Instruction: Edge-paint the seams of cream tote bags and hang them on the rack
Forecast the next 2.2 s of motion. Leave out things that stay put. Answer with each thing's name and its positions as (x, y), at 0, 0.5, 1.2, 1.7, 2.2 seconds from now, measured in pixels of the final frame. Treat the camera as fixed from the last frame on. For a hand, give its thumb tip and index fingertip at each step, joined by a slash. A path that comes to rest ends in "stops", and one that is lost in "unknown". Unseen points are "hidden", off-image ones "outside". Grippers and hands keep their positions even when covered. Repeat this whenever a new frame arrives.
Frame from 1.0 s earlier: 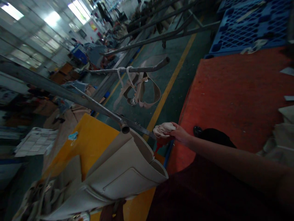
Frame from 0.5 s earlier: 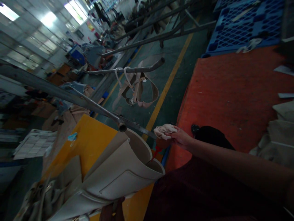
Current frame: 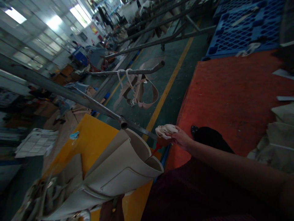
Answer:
cream tote bag: (120, 171) (120, 170) (119, 170) (119, 171) (119, 178)
red-nozzle paint bottle with rag: (165, 135) (167, 133) (161, 136) (169, 143) (183, 144)
left hand: (117, 192)/(119, 198) (118, 193)/(117, 196) (118, 194)/(114, 197) (119, 193)/(115, 199) (122, 203)/(125, 205)
right hand: (163, 134)/(167, 127) (166, 134)/(171, 125) (161, 139)/(164, 126) (170, 146)/(170, 132) (183, 145)/(182, 140)

